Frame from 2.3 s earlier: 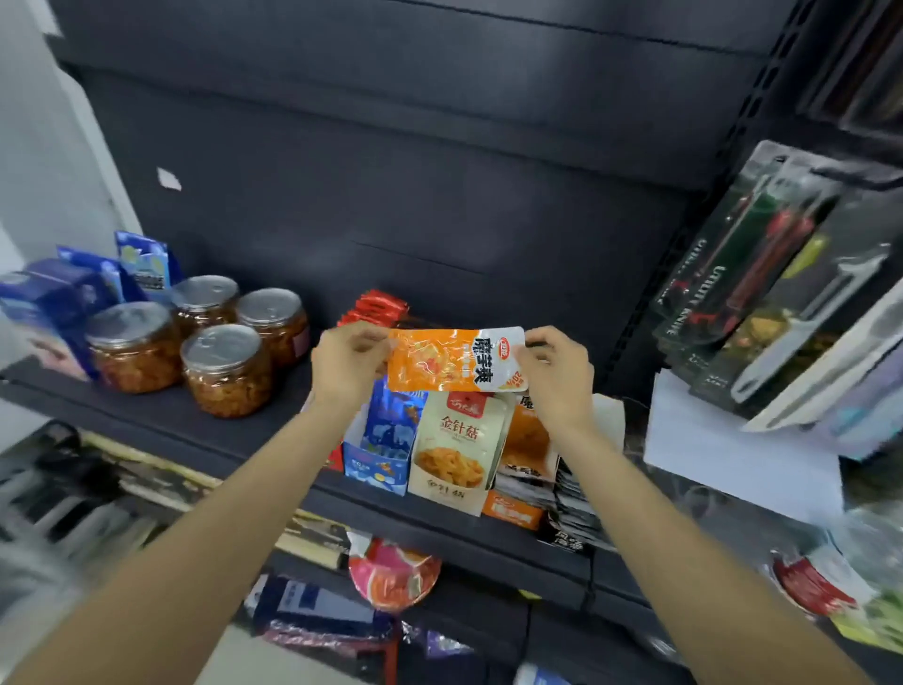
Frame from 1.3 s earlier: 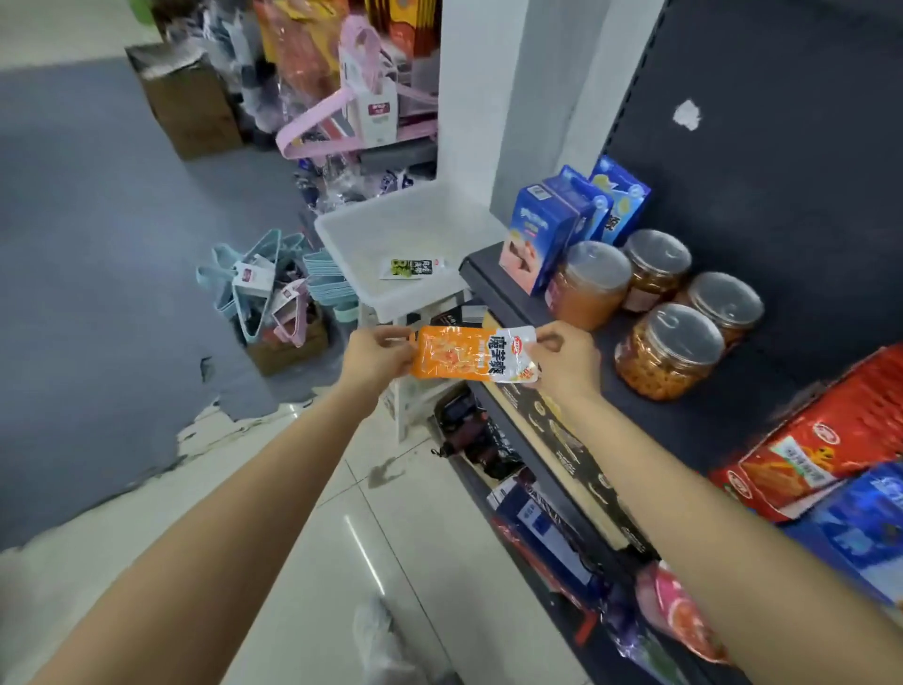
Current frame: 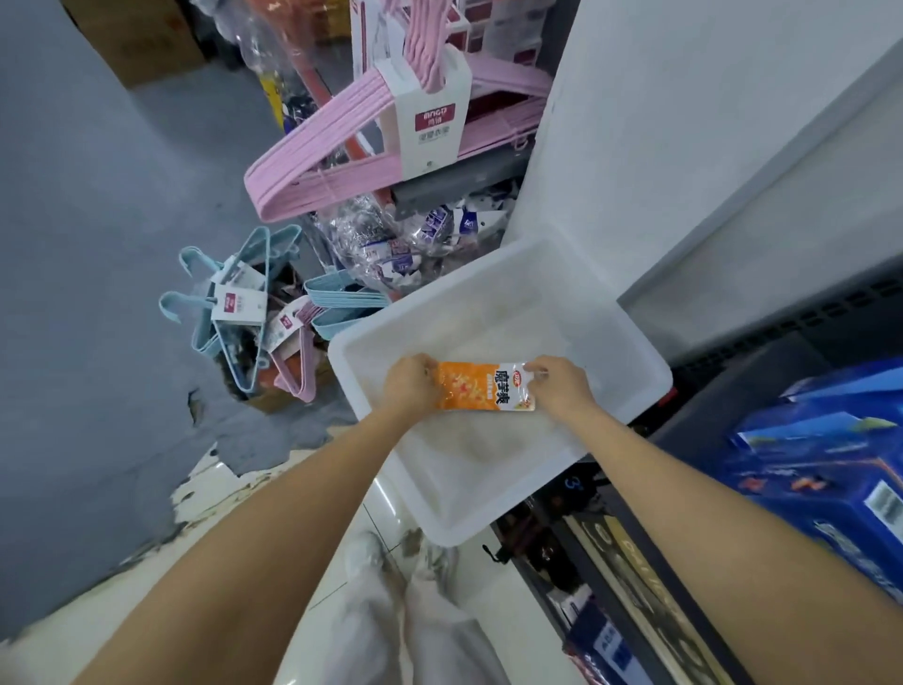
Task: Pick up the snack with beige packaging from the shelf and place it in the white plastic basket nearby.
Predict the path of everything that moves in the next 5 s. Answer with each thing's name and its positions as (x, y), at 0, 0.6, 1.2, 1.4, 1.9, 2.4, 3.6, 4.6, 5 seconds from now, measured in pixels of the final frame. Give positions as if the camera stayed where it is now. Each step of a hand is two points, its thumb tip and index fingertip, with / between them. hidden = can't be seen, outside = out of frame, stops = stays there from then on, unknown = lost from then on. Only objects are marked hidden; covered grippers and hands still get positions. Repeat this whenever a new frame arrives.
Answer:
orange snack packet: (485, 386) (490, 411) (490, 411) (490, 411) hidden hidden hidden hidden hidden
left hand: (437, 381)/(434, 364) (471, 444)/(478, 443) outside outside unknown
right hand: (537, 384)/(526, 370) (546, 454)/(530, 443) outside outside unknown

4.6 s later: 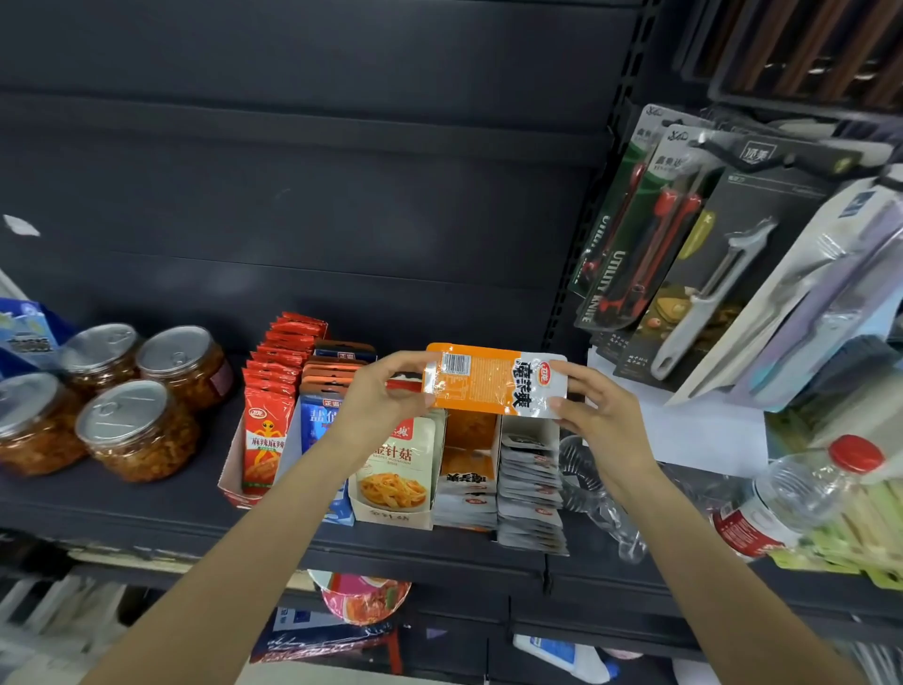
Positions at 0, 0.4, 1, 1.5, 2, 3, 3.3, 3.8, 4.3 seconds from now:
orange snack packet: (495, 380) (493, 378) (492, 398) (462, 442) (461, 461) hidden hidden hidden hidden
orange snack packet: (470, 431) (470, 431) (470, 431) (470, 431) (470, 431) (461, 376) (486, 358) (516, 382) (505, 401)
left hand: (436, 398)/(442, 355) (430, 396)/(442, 365) (420, 408)/(434, 369) (420, 404)/(437, 366) (418, 410)/(433, 372) (429, 404)/(433, 356) (447, 355)/(443, 352) (451, 383)/(467, 363) (443, 404)/(456, 350)
right hand: (551, 402)/(548, 365) (568, 387)/(543, 359) (535, 371)/(530, 367) (480, 411)/(478, 410) (472, 448)/(469, 443) (514, 336)/(513, 339) (560, 337)/(564, 343) (594, 381)/(580, 381) (572, 407)/(581, 364)

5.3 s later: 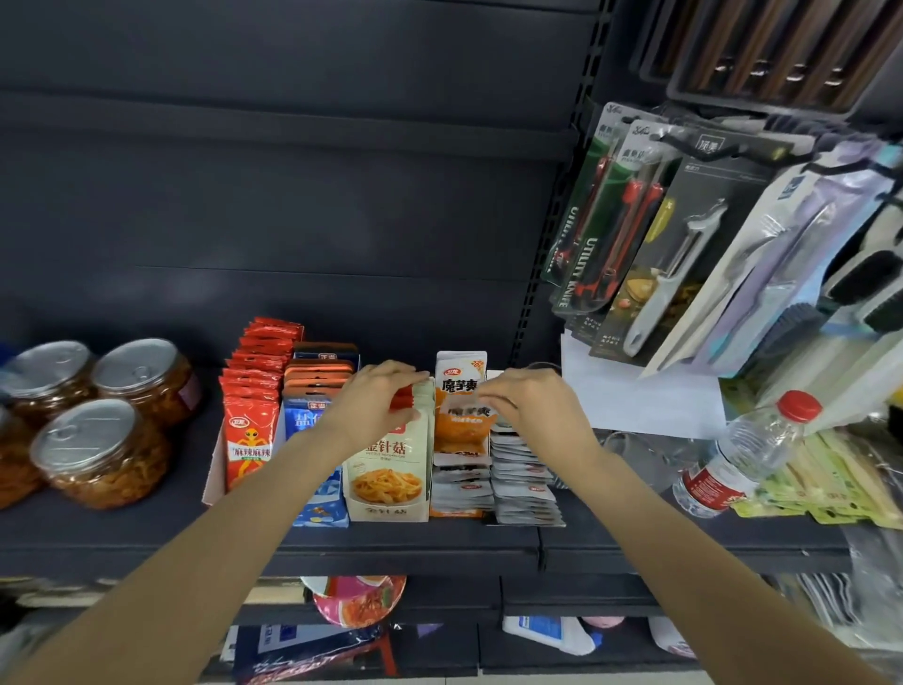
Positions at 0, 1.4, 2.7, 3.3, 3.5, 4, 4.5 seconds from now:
orange snack packet: (460, 381) (472, 358) (470, 380) (496, 334) (480, 344) (475, 347) (481, 376)
left hand: (414, 410)/(427, 366) (421, 373)/(424, 343) (420, 367)/(433, 340) (441, 358)/(446, 344) (423, 359)/(420, 322) (419, 362)/(419, 319) (414, 378)/(416, 350)
right hand: (480, 395)/(471, 392) (510, 324)/(504, 325) (541, 368)/(527, 364) (542, 338)/(534, 335) (545, 352)/(524, 332) (552, 352)/(532, 320) (539, 359)/(531, 351)

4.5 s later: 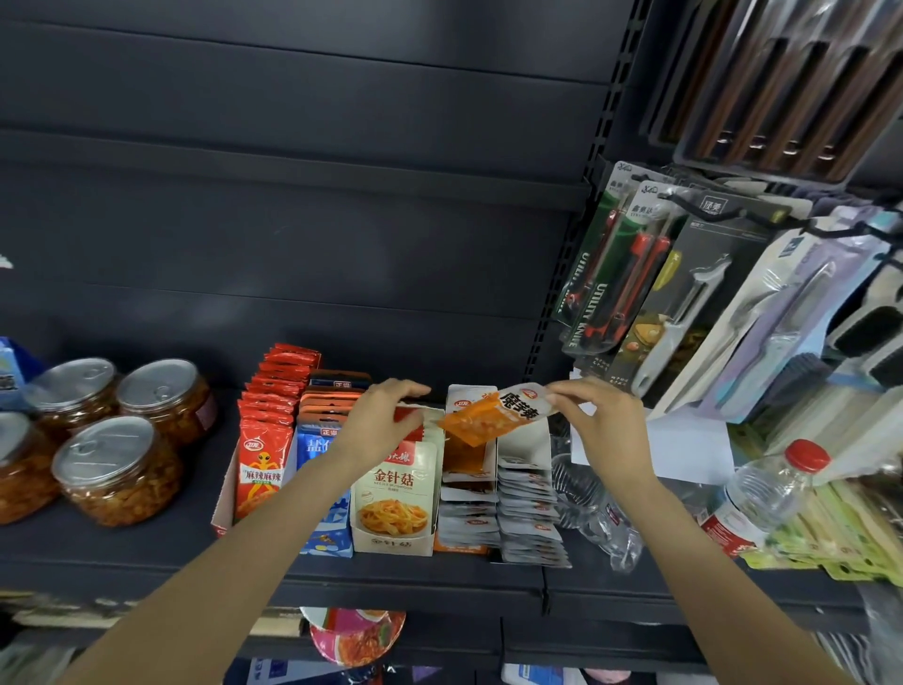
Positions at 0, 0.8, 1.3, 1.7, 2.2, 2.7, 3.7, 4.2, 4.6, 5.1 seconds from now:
orange snack packet: (494, 412) (473, 438) (465, 466) hidden hidden hidden hidden hidden hidden hidden
orange snack packet: (467, 451) (467, 451) (467, 451) (467, 451) (467, 451) (457, 423) (499, 357) (488, 371) (488, 375) (485, 378)
left hand: (426, 409)/(429, 382) (422, 441)/(438, 402) (420, 439)/(437, 402) (419, 439)/(436, 400) (420, 438)/(438, 400) (420, 437)/(438, 400) (423, 354)/(437, 355) (430, 388)/(431, 333) (426, 393)/(436, 354) (419, 383)/(431, 377)
right hand: (549, 397)/(542, 389) (492, 412)/(480, 403) (465, 454)/(462, 446) (485, 415)/(470, 373) (486, 430)/(469, 382) (480, 424)/(464, 404) (554, 370)/(546, 352) (528, 390)/(539, 347) (546, 378)/(538, 349) (542, 379)/(536, 377)

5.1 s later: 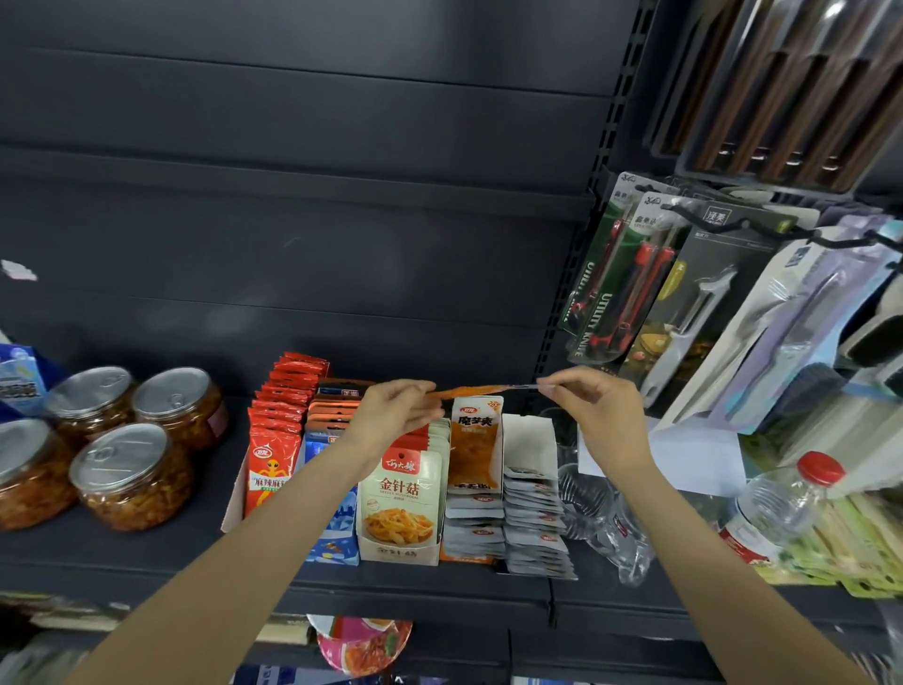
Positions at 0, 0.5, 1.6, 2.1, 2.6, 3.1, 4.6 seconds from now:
orange snack packet: (484, 390) (479, 454) hidden hidden hidden hidden hidden
orange snack packet: (474, 436) (474, 436) (454, 428) (472, 416) (507, 390) (491, 379) (479, 429)
left hand: (424, 392)/(436, 386) (426, 454)/(440, 407) (428, 450)/(441, 408) (436, 427)/(441, 386) (450, 376)/(460, 396) (450, 388)/(446, 352) (429, 440)/(436, 408)
right hand: (546, 389)/(540, 387) (500, 429)/(490, 419) (489, 423)/(477, 400) (508, 385)/(497, 383) (550, 369)/(542, 362) (551, 389)/(533, 371) (524, 422)/(510, 417)

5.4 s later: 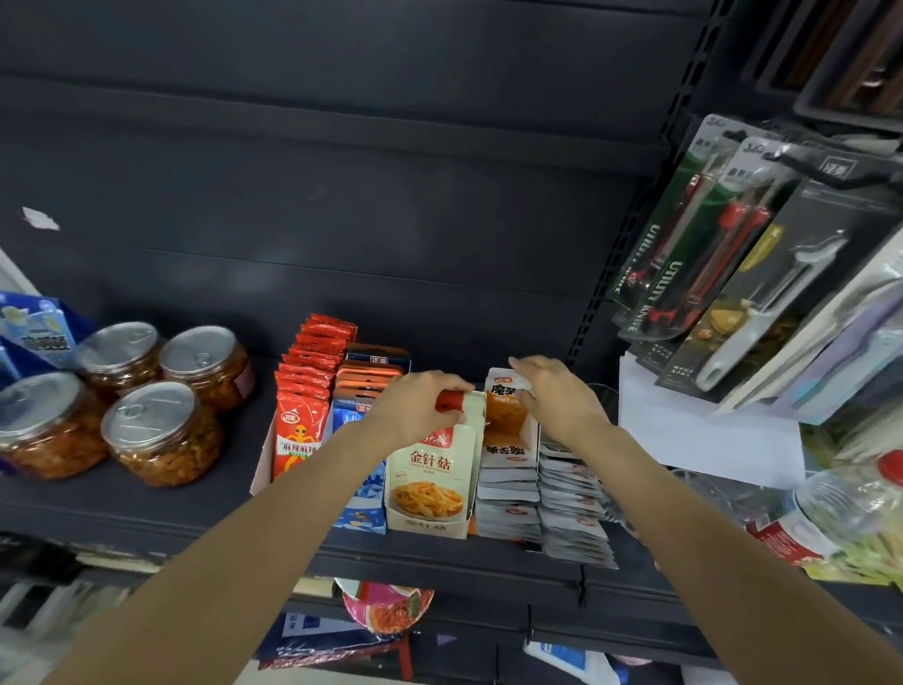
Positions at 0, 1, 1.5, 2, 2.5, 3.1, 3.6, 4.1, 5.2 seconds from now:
orange snack packet: (505, 404) (617, 373) (629, 402) (603, 411) (647, 447) (552, 443) (502, 451) hidden hidden
beige enoki mushroom snack packet: (430, 468) (430, 468) (430, 468) (430, 468) (430, 468) (430, 468) (430, 468) (430, 468) (425, 373)
left hand: (462, 413)/(472, 379) (488, 351)/(496, 345) (490, 374)/(482, 313) (478, 388)/(480, 347) (467, 407)/(469, 367) (459, 425)/(469, 377) (454, 426)/(467, 375) (388, 439)/(412, 372) (366, 368)/(366, 375)
right hand: (522, 388)/(512, 352) (615, 348)/(601, 339) (584, 398)/(590, 339) (616, 391)/(588, 351) (598, 377)/(589, 375) (537, 390)/(530, 387) (523, 442)/(505, 443) (450, 437)/(451, 418) (490, 366)/(478, 364)

